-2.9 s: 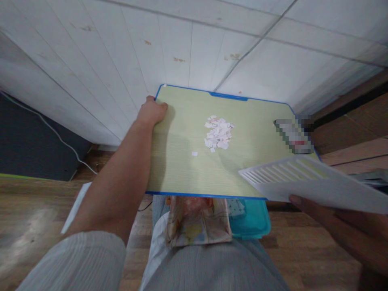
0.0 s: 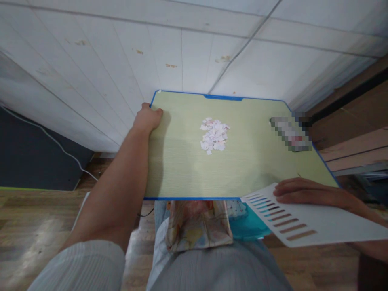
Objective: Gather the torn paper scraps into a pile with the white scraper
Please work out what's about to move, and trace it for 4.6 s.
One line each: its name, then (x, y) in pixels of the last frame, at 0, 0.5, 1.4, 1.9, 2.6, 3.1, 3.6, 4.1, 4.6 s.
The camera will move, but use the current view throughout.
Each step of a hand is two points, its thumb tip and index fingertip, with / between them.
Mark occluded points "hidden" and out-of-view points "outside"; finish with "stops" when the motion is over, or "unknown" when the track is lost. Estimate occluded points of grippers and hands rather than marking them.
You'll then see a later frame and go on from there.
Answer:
white slotted plastic scraper: (312, 218) (271, 137) (248, 119) (260, 130) (254, 116) (248, 132) (261, 125) (262, 123) (260, 127)
left hand: (164, 111)/(151, 107) (162, 112)/(151, 108) (159, 111)/(150, 108) (167, 110)/(159, 103) (164, 111)/(161, 107) (169, 109)/(167, 105) (172, 110)/(171, 103) stops
right hand: (307, 218)/(280, 203) (257, 146)/(261, 164) (238, 123)/(237, 129) (243, 144)/(245, 139) (243, 131)/(248, 138) (236, 148)/(241, 162) (243, 143)/(247, 156) (243, 143)/(249, 156) (244, 148)/(250, 158)

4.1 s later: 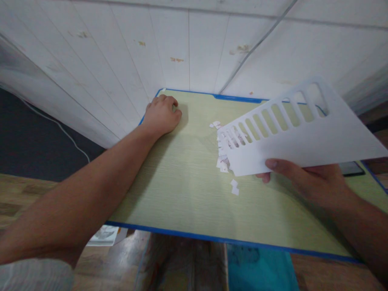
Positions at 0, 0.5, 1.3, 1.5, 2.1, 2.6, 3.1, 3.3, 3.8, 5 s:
white slotted plastic scraper: (294, 133) (290, 139) (294, 131) (301, 127) (272, 159) (269, 159) (307, 118) (306, 124) (291, 138) (238, 177)
right hand: (262, 160)/(269, 180) (263, 167)/(272, 182) (267, 158)/(277, 173) (270, 156)/(280, 173) (260, 196)/(274, 201) (263, 200)/(274, 206) (269, 153)/(283, 163) (272, 153)/(289, 166) (264, 171)/(278, 181) (233, 212)/(242, 223)

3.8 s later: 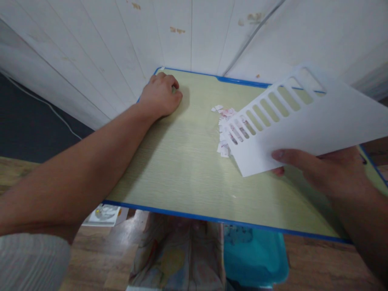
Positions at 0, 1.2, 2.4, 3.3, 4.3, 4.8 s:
white slotted plastic scraper: (297, 121) (238, 161) (288, 106) (270, 126) (270, 127) (268, 128)
pile of torn paper scraps: (229, 131) (232, 127) (226, 132) (226, 121) stops
left hand: (178, 93)/(179, 89) (179, 92)/(178, 88) (184, 91)/(182, 87) (188, 93)/(188, 87) stops
right hand: (264, 156)/(279, 166) (231, 194)/(239, 205) (262, 125)/(261, 140) (245, 155)/(249, 171) (246, 156)/(250, 174) (243, 157)/(248, 175)

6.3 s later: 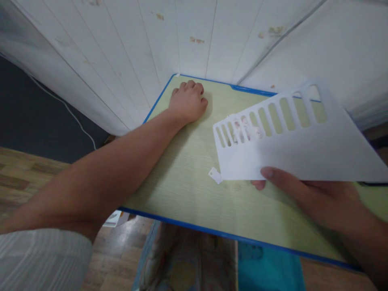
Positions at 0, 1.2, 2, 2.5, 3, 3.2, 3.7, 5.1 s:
white slotted plastic scraper: (291, 140) (274, 147) (276, 168) (289, 161) (283, 189) (287, 148) (292, 152) (318, 127)
right hand: (264, 167)/(265, 186) (255, 182)/(257, 199) (264, 197)/(272, 210) (279, 197)/(295, 210) (294, 211)/(303, 223) (270, 186)/(275, 198) (283, 194)/(286, 201) (309, 151)/(324, 148)

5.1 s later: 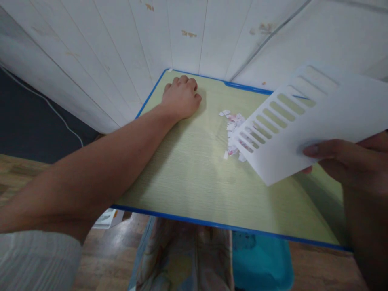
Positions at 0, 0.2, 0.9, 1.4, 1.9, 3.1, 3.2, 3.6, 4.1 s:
white slotted plastic scraper: (303, 121) (310, 122) (283, 114) (313, 105) (320, 102) (294, 123) (298, 121) (290, 127) (285, 130)
pile of torn paper scraps: (236, 136) (236, 135) (234, 128) (236, 136) (238, 136) (240, 134) stops
right hand: (295, 144)/(309, 141) (294, 143)/(310, 138) (254, 139)/(264, 157) (283, 136)/(302, 130) (280, 133)/(292, 142) (273, 145)/(285, 152) (272, 146)/(285, 149) (267, 152)/(282, 158) (265, 156)/(279, 161)

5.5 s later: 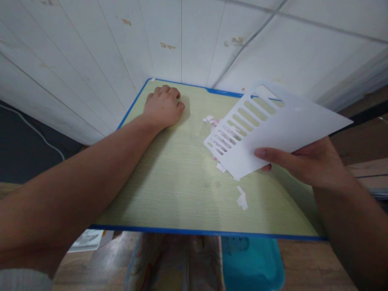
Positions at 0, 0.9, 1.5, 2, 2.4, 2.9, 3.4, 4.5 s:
white slotted plastic scraper: (270, 129) (285, 116) (276, 124) (267, 128) (268, 128) (273, 120) (265, 128) (261, 145)
pile of torn paper scraps: (221, 140) (221, 142) (221, 140) (223, 137) (224, 138) (219, 138) (222, 132) (226, 141)
left hand: (188, 103)/(182, 97) (180, 102)/(180, 98) stops
right hand: (253, 153)/(266, 156) (260, 139)/(273, 136) (255, 148)/(270, 145) (247, 150)/(263, 155) (245, 153)/(263, 157) (246, 143)/(259, 157) (242, 148)/(255, 159) (248, 168)/(261, 165)

